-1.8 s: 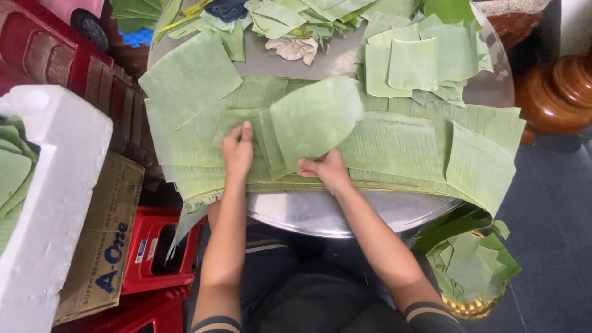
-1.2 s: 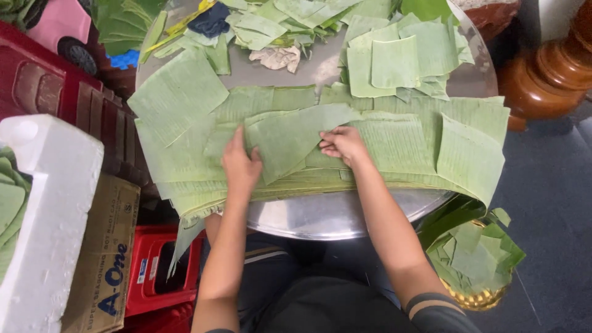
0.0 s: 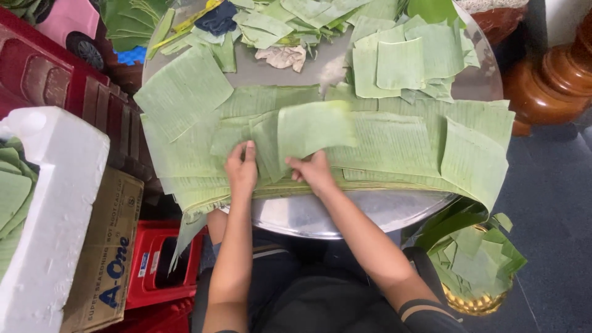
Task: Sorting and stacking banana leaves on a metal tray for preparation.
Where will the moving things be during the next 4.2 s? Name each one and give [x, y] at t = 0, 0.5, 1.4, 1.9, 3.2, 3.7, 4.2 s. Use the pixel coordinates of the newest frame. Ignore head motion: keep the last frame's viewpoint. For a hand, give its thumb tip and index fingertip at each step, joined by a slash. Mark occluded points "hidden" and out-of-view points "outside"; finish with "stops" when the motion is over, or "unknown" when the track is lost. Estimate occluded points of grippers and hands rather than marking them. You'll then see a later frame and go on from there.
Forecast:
bunch of small banana leaf pieces: [287, 134] [279, 143] [269, 134] [261, 132] [302, 91] [185, 79] [36, 65]
long banana leaf strip: [388, 144] [388, 144] [388, 144] [383, 147] [405, 140] [538, 97] [237, 82]
left hand: [251, 142]/[249, 141] [270, 155]/[247, 123] [262, 158]/[251, 145] [257, 158]/[250, 144] [275, 99]/[276, 101] unknown
right hand: [288, 161]/[299, 149] [323, 135]/[335, 125] [376, 119]/[378, 110] [465, 153]/[469, 151] [492, 140]/[491, 147] outside [292, 20]/[293, 23]

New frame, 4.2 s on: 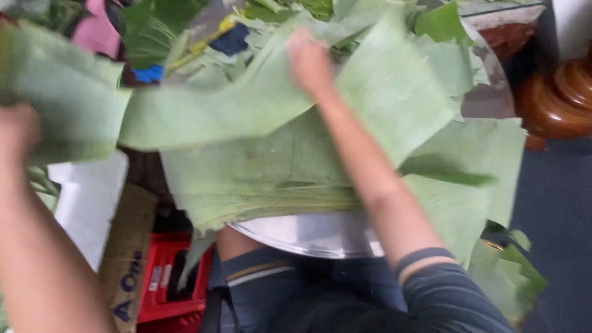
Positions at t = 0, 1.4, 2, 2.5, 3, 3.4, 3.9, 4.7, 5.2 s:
bunch of small banana leaf pieces: [63, 97] [325, 152] [288, 153] [283, 152] [282, 156] [273, 157] [312, 161] [411, 77] [411, 77]
long banana leaf strip: [245, 109] [265, 172] [233, 173] [233, 173] [233, 173] [233, 173] [233, 173] [233, 173] [269, 169]
torn folded banana leaf piece: hidden [404, 213] [404, 213] [404, 213] [404, 213] [404, 213] [404, 213] [391, 200] [407, 180]
left hand: [27, 127]/[12, 101] [322, 182]/[304, 170] [285, 182]/[281, 147] [321, 181]/[322, 162] [316, 196]/[309, 159] [295, 194]/[294, 172] [300, 226]/[293, 206] [279, 203]/[280, 188] [312, 188]/[309, 171]
right hand: [298, 49]/[300, 51] [346, 225]/[345, 228] [302, 207]/[307, 216] [310, 213]/[313, 218] [576, 281]/[581, 274] [334, 192]/[336, 175] [341, 157]/[345, 146] [370, 222]/[372, 182] [407, 209]/[398, 201]

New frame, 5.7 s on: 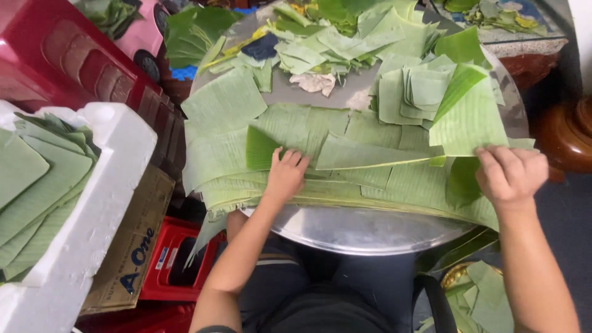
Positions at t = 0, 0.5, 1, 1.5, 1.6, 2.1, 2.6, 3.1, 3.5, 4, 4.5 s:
long banana leaf strip: [301, 157] [269, 147] [270, 148] [284, 127] [286, 126] [302, 116] [294, 129] [312, 98] [331, 102] [329, 100] [346, 129]
torn folded banana leaf piece: [458, 125] [421, 149] [444, 146] [460, 137] [459, 136] [460, 138] [470, 194] [460, 159] [490, 180] [546, 303] [517, 260]
left hand: [296, 173]/[307, 158] [280, 129]/[280, 131] [329, 151]/[343, 130] [351, 155]/[363, 144] [351, 155]/[364, 144] [349, 155]/[362, 145] [340, 166]/[351, 144] [357, 109]/[355, 103] [347, 136]/[356, 128] [340, 140]/[339, 121] [349, 171]/[354, 165]
right hand: [490, 148]/[478, 150] [397, 177]/[393, 156] [367, 134]/[361, 126] [405, 150]/[403, 144] [394, 148]/[394, 140] [398, 148]/[399, 148] [431, 203]/[427, 198] [463, 171]/[456, 164] [489, 197]/[475, 185] [584, 327]/[575, 301] outside

